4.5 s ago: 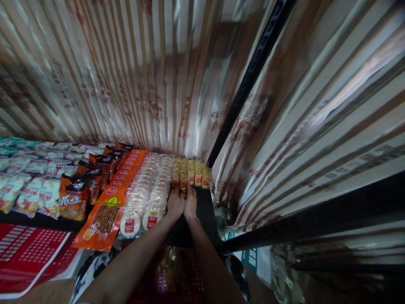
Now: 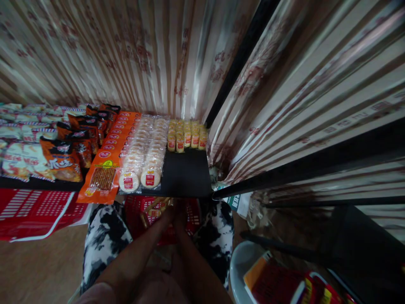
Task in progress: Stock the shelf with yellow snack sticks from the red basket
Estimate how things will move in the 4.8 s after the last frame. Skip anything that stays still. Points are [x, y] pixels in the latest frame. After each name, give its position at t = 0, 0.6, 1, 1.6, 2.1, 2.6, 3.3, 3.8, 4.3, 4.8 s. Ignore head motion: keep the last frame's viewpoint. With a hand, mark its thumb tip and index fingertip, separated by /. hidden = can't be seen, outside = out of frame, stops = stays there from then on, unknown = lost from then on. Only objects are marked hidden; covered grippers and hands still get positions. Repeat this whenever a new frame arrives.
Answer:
yellow snack stick packet: hidden hidden hidden [161, 213] [162, 215] [160, 220] [164, 219] [168, 215] [171, 213] [172, 216]

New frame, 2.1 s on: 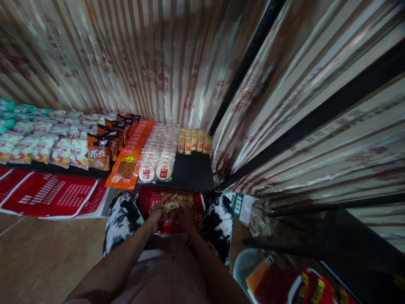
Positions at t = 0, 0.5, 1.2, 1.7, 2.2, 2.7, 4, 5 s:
yellow snack stick packet: [171, 206] [170, 209] [175, 206] [178, 201] [182, 199] [182, 200] [188, 188] [197, 170]
right hand: [182, 212]/[176, 202] [178, 212]/[175, 205] [179, 210]/[177, 203] [183, 206]/[180, 203] [189, 201]/[188, 201] [190, 198]/[189, 198] [188, 190]/[187, 186] [199, 174]/[199, 170]

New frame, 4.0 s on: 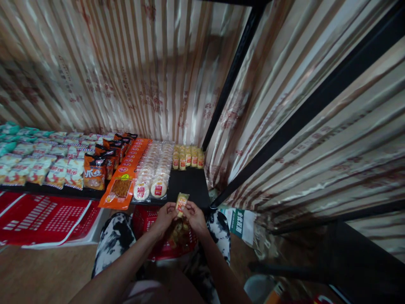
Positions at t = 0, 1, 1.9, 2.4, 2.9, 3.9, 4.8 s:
yellow snack stick packet: [181, 205] [190, 186] [192, 174] [192, 168] [191, 166] stops
left hand: [182, 210]/[179, 207] [184, 193]/[188, 190] [190, 180]/[190, 176] [192, 175]/[191, 171] unknown
right hand: [182, 207]/[182, 203] [193, 190]/[193, 186] [192, 180]/[194, 173] [193, 175]/[195, 168] [192, 173]/[194, 165] [190, 173]/[190, 165] [188, 178]/[186, 172]

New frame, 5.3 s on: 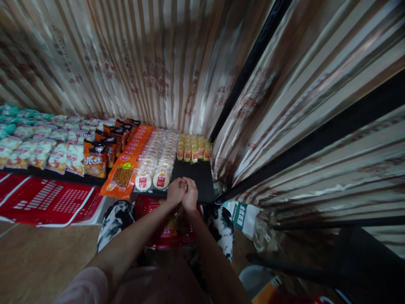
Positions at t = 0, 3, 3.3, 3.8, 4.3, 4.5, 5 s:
yellow snack stick packet: hidden [164, 213] [166, 213] [166, 214] [168, 215] [170, 214] [174, 216]
right hand: [185, 185]/[182, 178] [175, 218]/[170, 218] [177, 217]/[175, 212] [177, 216]/[177, 209] [179, 215]/[179, 207] [180, 216]/[181, 207] [183, 214]/[181, 213]

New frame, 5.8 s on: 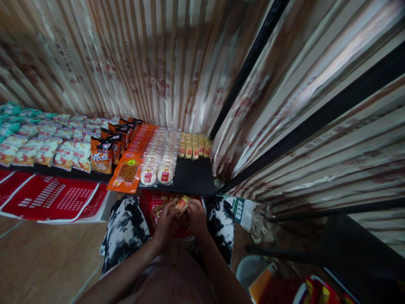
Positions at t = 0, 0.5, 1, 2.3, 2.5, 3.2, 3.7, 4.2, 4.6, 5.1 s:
yellow snack stick packet: [182, 205] [182, 204] [182, 204] [190, 197] [190, 194] [196, 180] [201, 172] [204, 165] [204, 160] [203, 156]
left hand: [176, 216]/[181, 213] [175, 213]/[181, 211] [171, 210]/[181, 207] [184, 195]/[185, 189] [185, 191]/[186, 185] [193, 181]/[195, 177] [199, 174]/[201, 170] [203, 168]/[206, 163] [205, 164]/[206, 159] [204, 160]/[205, 155]

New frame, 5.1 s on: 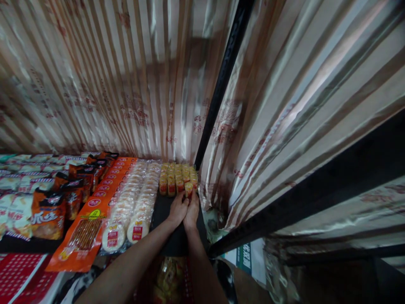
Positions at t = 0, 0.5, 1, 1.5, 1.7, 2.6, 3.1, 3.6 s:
left hand: [186, 200]/[188, 192] [186, 198]/[188, 190] [183, 198]/[184, 192] [181, 199]/[184, 192] [180, 199]/[183, 193] [180, 199]/[181, 191] [179, 203]/[182, 197] [177, 220]/[182, 218]
right hand: [190, 201]/[192, 189] [189, 199]/[192, 188] [186, 199]/[189, 187] [185, 198]/[188, 186] [186, 199]/[188, 187] [184, 198]/[185, 188] [183, 202]/[184, 191] [180, 220]/[177, 210]

